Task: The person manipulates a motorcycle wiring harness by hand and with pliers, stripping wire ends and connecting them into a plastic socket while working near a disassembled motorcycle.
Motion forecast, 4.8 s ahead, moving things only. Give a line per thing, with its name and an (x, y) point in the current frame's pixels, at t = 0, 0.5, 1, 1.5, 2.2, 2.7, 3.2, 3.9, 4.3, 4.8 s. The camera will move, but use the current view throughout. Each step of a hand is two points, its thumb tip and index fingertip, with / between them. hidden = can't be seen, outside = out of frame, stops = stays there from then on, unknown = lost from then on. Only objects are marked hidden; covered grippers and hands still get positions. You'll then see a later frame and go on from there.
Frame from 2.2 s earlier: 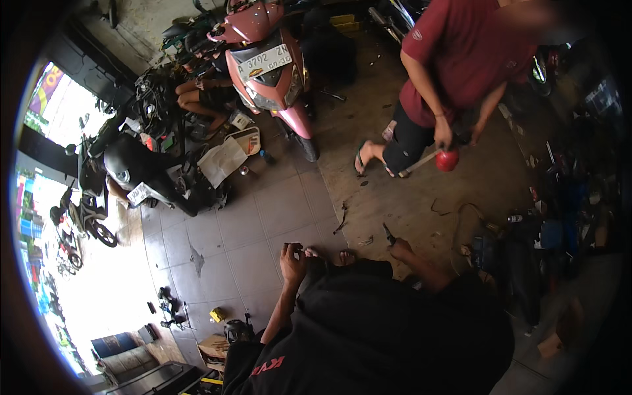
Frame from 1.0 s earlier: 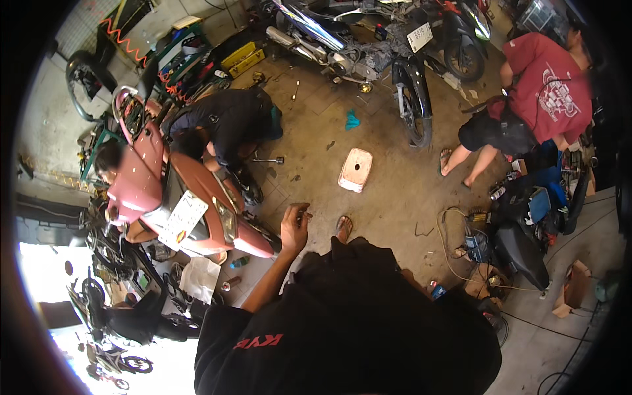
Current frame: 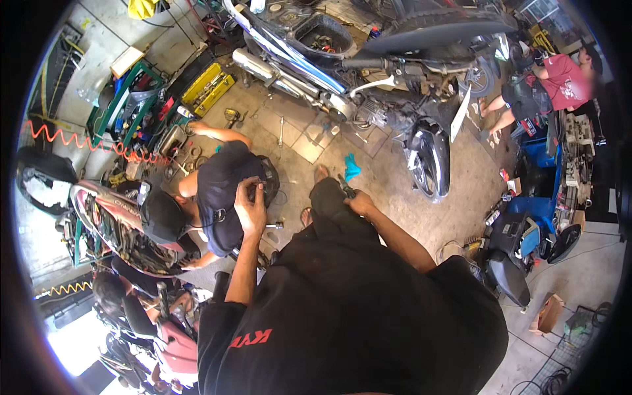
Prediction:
green-handled pliers: (345, 188) (313, 105) (289, 67) (303, 39) (301, 31) (313, 14) outside outside outside outside
thin green wire: hidden hidden hidden hidden hidden (298, 4) outside outside outside outside
left hand: (260, 185)/(257, 181) (256, 103)/(253, 101) (253, 53)/(252, 50) (279, 31)/(280, 32) (285, 15)/(284, 14) (295, 3)/(297, 4) outside/(308, 2) outside outside outside
right hand: (345, 200)/(353, 194) (307, 114)/(314, 116) (283, 69)/(286, 74) (295, 42)/(294, 46) (295, 34)/(299, 32) (306, 16)/(313, 11) outside outside outside outside

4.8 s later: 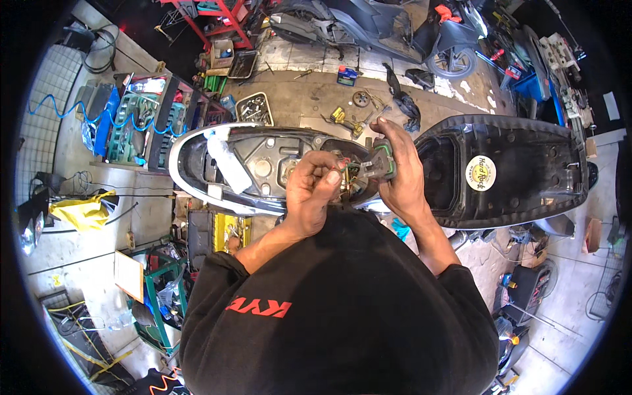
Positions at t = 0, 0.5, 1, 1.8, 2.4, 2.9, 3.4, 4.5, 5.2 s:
green-handled pliers: (378, 164) (368, 153) (354, 167) (347, 161) (391, 166) (386, 165) (381, 162) (416, 175) (409, 167)
thin green wire: (348, 168) (333, 165) (327, 182) (337, 190) (325, 188) (311, 185) (317, 178) (328, 167) (334, 150)
thin red wire: hidden hidden hidden hidden hidden (301, 207) (311, 187) (329, 183) (302, 180)
left hand: (337, 172)/(338, 165) (316, 169)/(318, 160) (335, 179)/(335, 161) (332, 192)/(332, 187) (300, 178)/(309, 189) (262, 155)/(281, 177) (263, 127)/(277, 150) (281, 171)/(293, 167) (287, 146)/(280, 136)
right hand: (384, 166)/(380, 123) (373, 157)/(368, 103) (364, 159)/(352, 123) (338, 179)/(339, 154) (393, 157)/(398, 142) (366, 164)/(371, 140) (347, 170)/(352, 156) (376, 173)/(387, 166) (376, 168)/(385, 168)

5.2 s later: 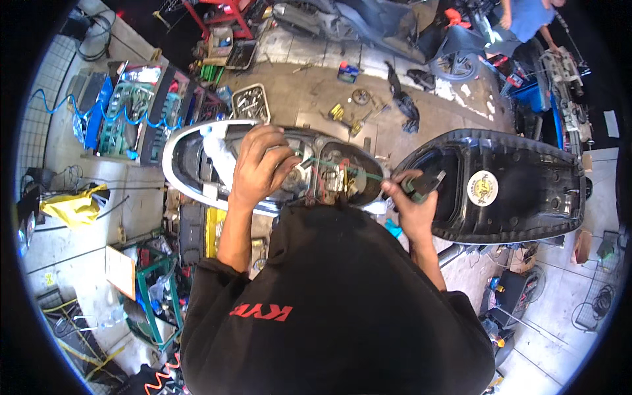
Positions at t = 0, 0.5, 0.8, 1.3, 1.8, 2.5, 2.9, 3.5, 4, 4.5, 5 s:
green-handled pliers: (419, 187) (426, 179) (409, 178) (384, 167) (406, 160) (372, 170) (370, 179) (364, 178) (362, 188) (520, 187) (391, 167)
thin green wire: (344, 166) (332, 157) (353, 165) (357, 176) (347, 155) (342, 181) (337, 189) (332, 221) (336, 190) (274, 213) (308, 214)
left hand: (293, 158)/(287, 150) (267, 149)/(271, 140) (255, 149)/(263, 124) (355, 181)/(356, 168) (337, 153)/(336, 151) (359, 178)/(357, 166) (354, 187)/(356, 170) (323, 232)/(326, 223) (337, 193)/(338, 198) (257, 164)/(270, 186) (293, 141)/(306, 176)
right hand: (385, 186)/(394, 185) (393, 173)/(404, 172) (382, 172)/(393, 167) (364, 176)/(370, 162) (387, 167)/(394, 146) (384, 177)/(388, 137) (383, 179)/(385, 144) (367, 188)/(366, 160) (373, 195)/(373, 168) (502, 164)/(502, 157) (380, 173)/(383, 145)

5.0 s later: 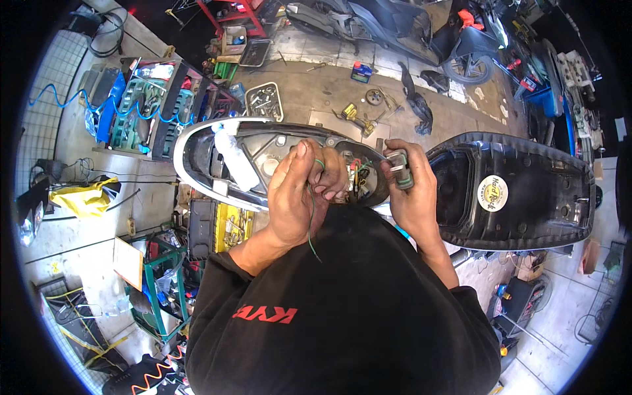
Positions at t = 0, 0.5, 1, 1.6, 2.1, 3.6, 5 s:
green-handled pliers: (399, 168) (387, 172) (379, 184) (380, 188) (380, 194) (375, 184) (429, 171)
thin green wire: (312, 212) (322, 210) (329, 216) (330, 215) (351, 203) (324, 217) (300, 200)
left hand: (299, 139)/(311, 174) (309, 148)/(321, 184) (317, 167)/(326, 198) (317, 177)/(326, 202) (345, 201)/(352, 198) (308, 146)/(323, 185) (280, 121)/(292, 160)
right hand: (388, 173)/(392, 146) (398, 179)/(392, 145) (398, 183)/(392, 145) (393, 184)/(390, 155) (389, 192)/(385, 164) (375, 184)/(379, 143) (408, 166)/(414, 145)

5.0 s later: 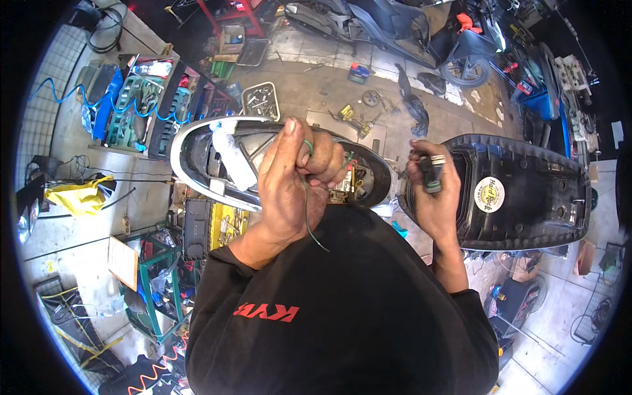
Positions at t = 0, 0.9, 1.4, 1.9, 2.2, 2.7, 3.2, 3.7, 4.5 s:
green-handled pliers: (431, 172) (392, 180) (391, 181) (384, 189) (386, 188) (385, 191) (386, 198) (543, 188) (448, 136)
thin green wire: (306, 197) (325, 207) (330, 214) (338, 214) (341, 208) (349, 194) (326, 187) (300, 179) (339, 163)
left hand: (288, 118)/(299, 158) (315, 125)/(323, 166) (322, 135)/(331, 178) (330, 156)/(340, 190) (335, 155)/(342, 191) (347, 159)/(344, 190) (362, 184)/(354, 194) (286, 125)/(295, 159) (339, 88)/(348, 121)
right hand: (410, 166)/(416, 146) (396, 184)/(388, 153) (392, 185)/(385, 138) (397, 186)/(383, 145) (398, 184)/(386, 144) (399, 185)/(384, 148) (395, 195)/(378, 164) (524, 160)/(531, 150) (405, 135)/(421, 119)

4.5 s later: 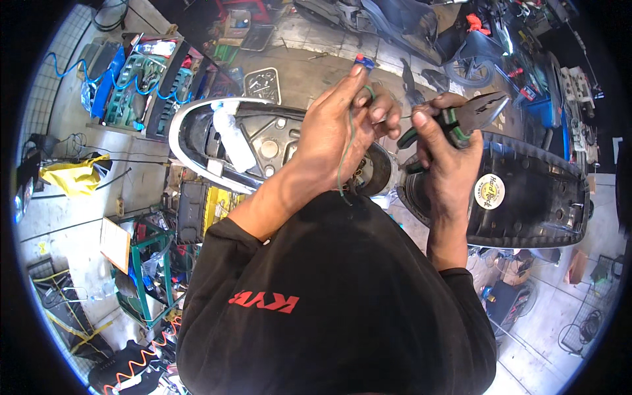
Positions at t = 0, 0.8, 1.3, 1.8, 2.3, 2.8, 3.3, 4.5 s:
green-handled pliers: (459, 121) (559, 176) (572, 203) (484, 143) (451, 138) (390, 142) (406, 165) (386, 180)
thin green wire: (349, 140) (524, 130) (404, 80) (430, 130) (367, 131) (271, 153) hidden hidden
left hand: (353, 65)/(361, 98) (513, 119)/(481, 104) (392, 92)/(359, 100) (402, 144)/(381, 144) (312, 144)/(300, 145) (267, 148)/(262, 149) (272, 170)/(267, 174) (299, 169)/(288, 162)
right hand: (417, 117)/(433, 103) (548, 147)/(565, 145) (562, 166)/(573, 177) (464, 126)/(457, 119) (432, 123)/(432, 124) (372, 140)/(373, 144) (389, 160)/(389, 164) (374, 183)/(375, 172)

